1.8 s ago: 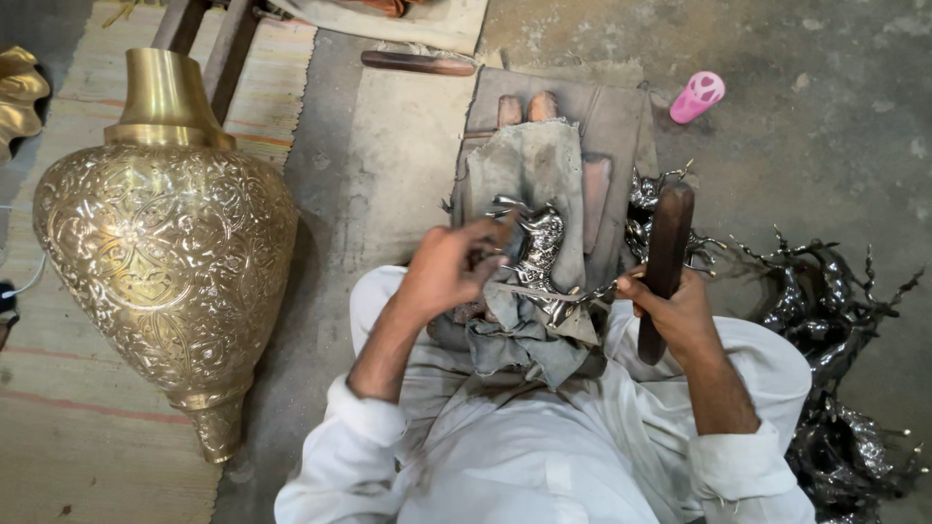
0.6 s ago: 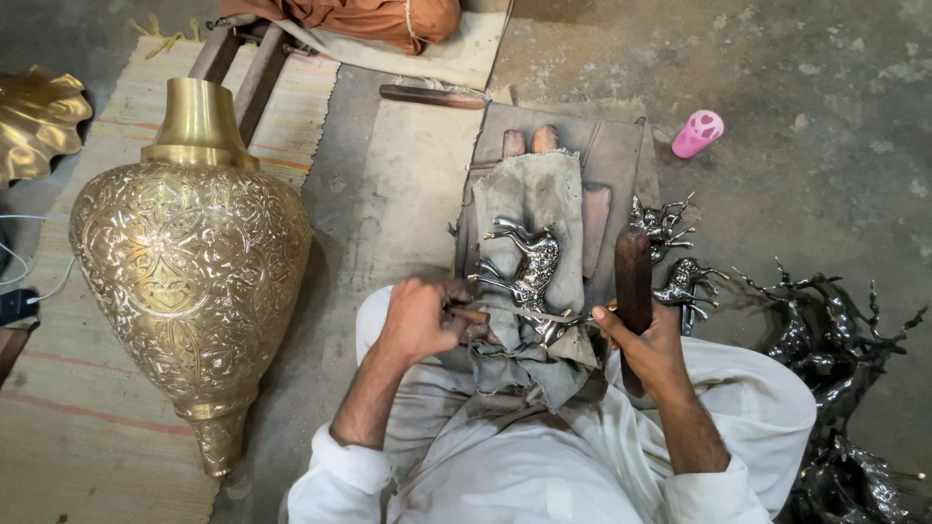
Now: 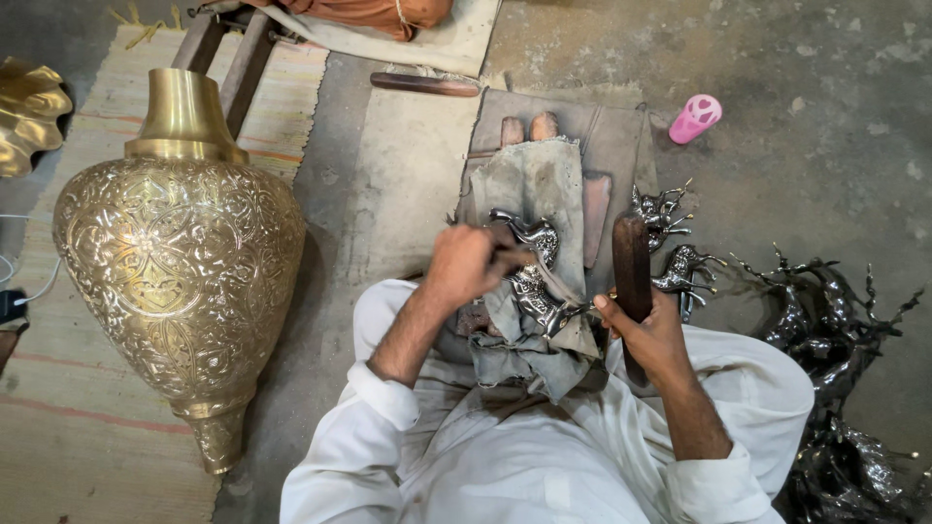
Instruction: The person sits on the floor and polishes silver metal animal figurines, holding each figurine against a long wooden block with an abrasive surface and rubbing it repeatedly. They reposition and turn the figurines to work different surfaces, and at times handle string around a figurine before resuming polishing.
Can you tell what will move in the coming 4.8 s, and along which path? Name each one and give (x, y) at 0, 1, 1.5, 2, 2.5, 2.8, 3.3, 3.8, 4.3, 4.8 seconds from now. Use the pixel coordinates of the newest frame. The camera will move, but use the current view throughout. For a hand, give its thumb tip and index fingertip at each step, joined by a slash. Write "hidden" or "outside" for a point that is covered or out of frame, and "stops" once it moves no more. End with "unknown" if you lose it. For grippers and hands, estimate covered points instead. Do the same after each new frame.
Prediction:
long dark wooden block: (633, 297) (632, 302) (634, 303) (641, 306) (664, 306) (668, 313) (662, 323) (689, 302) (708, 292) (718, 290)
small thin chisel: (510, 256) (467, 252) (461, 221) (460, 262) (420, 257) (488, 258) (508, 241) (541, 278) hidden hidden
grey string loop: (553, 279) (545, 261) (538, 258) (535, 257) (517, 251) stops
left hand: (509, 255)/(510, 243) (486, 264)/(472, 251) (496, 232)/(473, 232) (476, 261)/(458, 223) (439, 274)/(429, 250) (509, 284)/(499, 247) (525, 278)/(521, 249) (520, 293)/(547, 269) (515, 296)/(538, 278) (516, 302)/(542, 281)
right hand: (597, 297)/(606, 300) (598, 300)/(604, 305) (600, 303)/(608, 309) (604, 306)/(613, 312) (632, 310)/(637, 301) (653, 320)/(638, 304) (644, 338)/(632, 316) (659, 311)/(678, 272) (697, 309)/(674, 263) (711, 303)/(687, 258)

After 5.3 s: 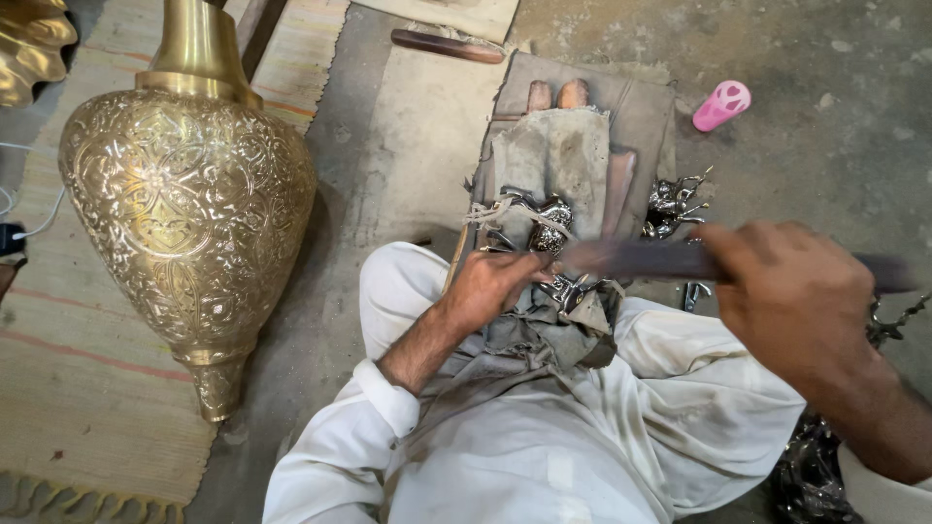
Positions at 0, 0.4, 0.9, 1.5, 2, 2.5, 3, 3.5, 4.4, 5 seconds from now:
long dark wooden block: (738, 265) (748, 258) (742, 241) (726, 195) (721, 188) (720, 187) (723, 198) (729, 201) (734, 215) (753, 222)
small thin chisel: hidden hidden (546, 257) (554, 248) (553, 241) (552, 238) (545, 240) (551, 246) (551, 254) (549, 256)
left hand: (527, 277)/(543, 266) (527, 277)/(548, 257) (536, 271)/(548, 250) (546, 269)/(547, 254) (557, 274)/(549, 252) (558, 275)/(545, 250) (555, 277)/(542, 249) (559, 280)/(547, 259) (553, 282)/(547, 258) (550, 281)/(550, 250)
right hand: (724, 268)/(711, 223) (720, 267)/(699, 222) (721, 266)/(693, 211) (716, 234)/(693, 180) (713, 221)/(693, 169) (714, 219)/(700, 171) (705, 225)/(696, 175) (705, 222)/(681, 178) (706, 239)/(681, 185) (730, 235)/(702, 203)

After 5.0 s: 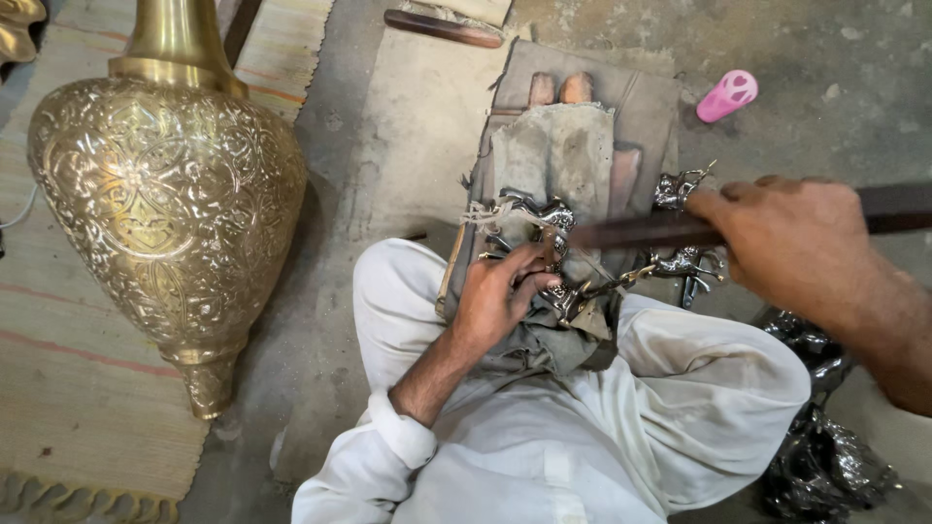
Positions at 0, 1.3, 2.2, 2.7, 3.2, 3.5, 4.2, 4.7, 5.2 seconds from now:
long dark wooden block: (757, 223) (753, 235) (769, 246) (795, 273) (782, 290) (752, 278) (749, 244) (754, 240) (726, 251)
small thin chisel: (548, 253) hidden hidden hidden hidden hidden hidden (549, 272) (552, 245)
left hand: (548, 279)/(549, 248) (536, 282)/(547, 272) (540, 286)/(544, 268) (540, 298)/(550, 281) (544, 302)/(551, 287) (535, 304)/(542, 287) (559, 293)/(556, 274) (559, 286)/(547, 268) (553, 274)/(545, 247)
right hand: (734, 235)/(706, 202) (732, 252)/(711, 212) (750, 256)/(731, 230) (757, 276)/(759, 244) (737, 279)/(745, 257) (741, 276)/(711, 260) (741, 248)/(713, 221) (744, 257)/(708, 219) (706, 278)/(698, 230)

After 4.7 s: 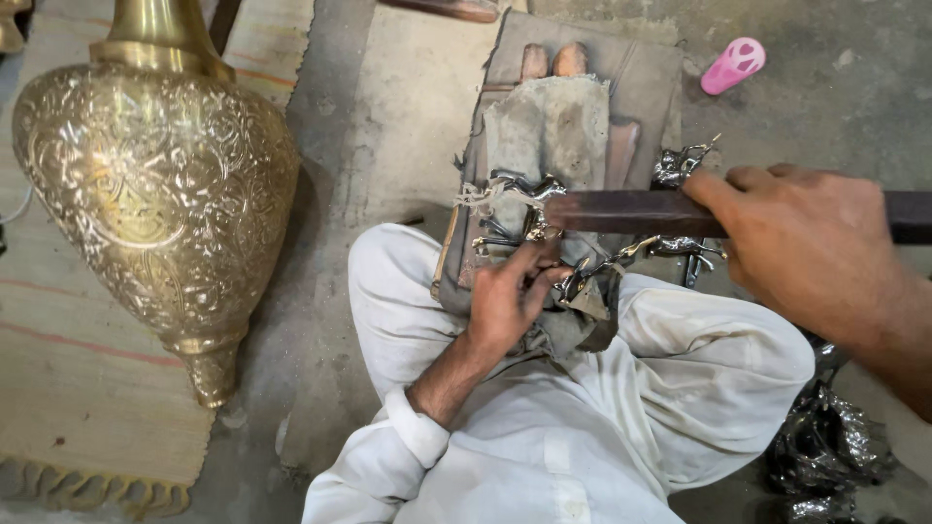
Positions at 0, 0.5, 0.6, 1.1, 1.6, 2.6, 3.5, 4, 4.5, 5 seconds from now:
long dark wooden block: (757, 214) (730, 226) (728, 220) (722, 187) (721, 160) (747, 194) (755, 214) (755, 233) (748, 244) (709, 259)
small thin chisel: (548, 253) (549, 225) (552, 227) (549, 232) (542, 221) (550, 236) (547, 252) (546, 242) (545, 231) (544, 221)
left hand: (558, 267)/(546, 249) (552, 255)/(543, 227) (551, 257)/(547, 226) (551, 253)/(545, 231) (556, 254)/(540, 228) (554, 259)/(540, 235) (556, 268)/(547, 246) (557, 277)/(546, 264) (542, 266)/(534, 255) (544, 248)/(538, 217)
right hand: (747, 231)/(710, 193) (709, 255)/(701, 205) (710, 245)/(703, 198) (711, 221)/(703, 159) (712, 200)/(697, 147) (723, 221)/(702, 170) (739, 233)/(721, 193) (741, 237)/(725, 213) (734, 260)/(709, 228) (678, 278)/(695, 240)

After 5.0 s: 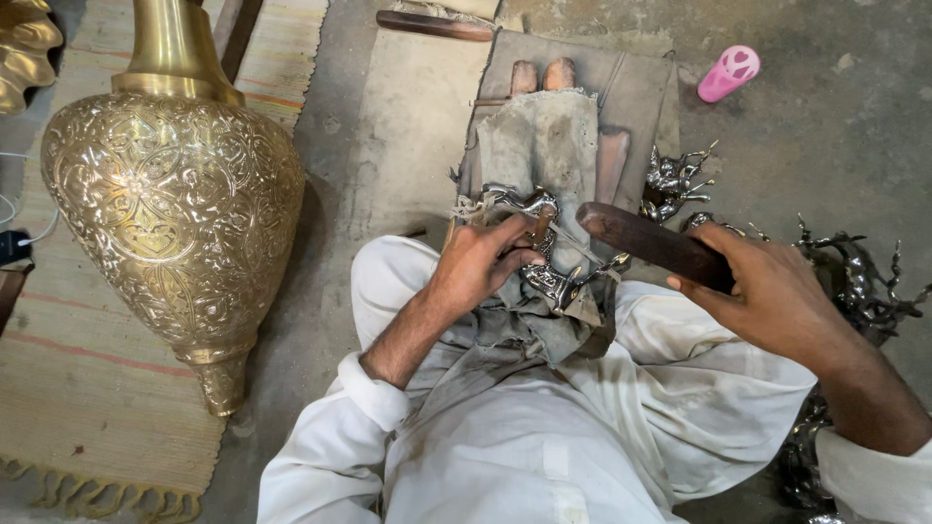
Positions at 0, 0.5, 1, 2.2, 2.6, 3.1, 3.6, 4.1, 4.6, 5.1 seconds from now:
silver deer figurine: (537, 239) (537, 239) (537, 239) (537, 239) (534, 242) (534, 245) (548, 253) (565, 273) (585, 288) (553, 199)
long dark wooden block: (706, 265) (722, 200) (731, 224) (670, 367) hidden hidden hidden hidden hidden hidden
small thin chisel: (540, 230) (543, 231) (545, 237) (410, 197) (410, 194) (410, 191) (463, 231) (442, 271) (450, 288) (449, 281)
grey string loop: (524, 213) (524, 213) (524, 213) (524, 213) (524, 213) (524, 213) (543, 228) (539, 260) (538, 288) (537, 315)
left hand: (541, 257)/(534, 226) (546, 259)/(543, 224) (545, 265)/(539, 240) (410, 206)/(421, 198) (489, 193)/(482, 182) (427, 205)/(430, 176) (461, 235)/(473, 222) (474, 272)/(478, 274) (460, 296)/(471, 292) (463, 284)/(466, 269)
right hand: (676, 284)/(692, 246) (700, 232)/(699, 179) (723, 244)/(727, 199) (658, 362)/(675, 332) (581, 285)/(586, 267) (580, 276)/(581, 283) (607, 264)/(598, 274) (631, 263)/(621, 272) (666, 272)/(646, 270) (583, 148)/(581, 123)

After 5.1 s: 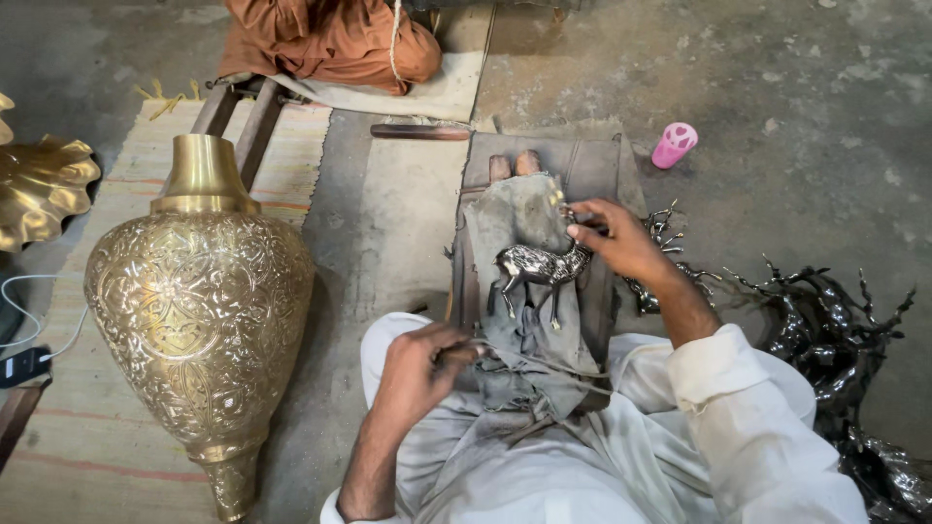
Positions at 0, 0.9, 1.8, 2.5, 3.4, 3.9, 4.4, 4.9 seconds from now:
small thin chisel: (454, 351) hidden (492, 336) (492, 336) (477, 335) (372, 295) hidden hidden
grey string loop: (536, 364) (546, 318) (540, 324) (542, 324) (528, 324) (490, 313) (509, 309) (513, 300)
left hand: (467, 352)/(469, 337) (517, 332)/(510, 335) (509, 335)/(489, 303) (510, 331)/(497, 310) (500, 340)/(490, 311) (386, 292)/(383, 281) (484, 222)/(502, 216) (481, 258)/(492, 258)
right hand: (559, 219)/(555, 198) (554, 340)/(568, 318) (569, 324)/(569, 324) (553, 335)/(579, 322) (570, 323)/(571, 317) (573, 328)/(579, 317) (576, 326)/(582, 313) (577, 321)/(582, 309)

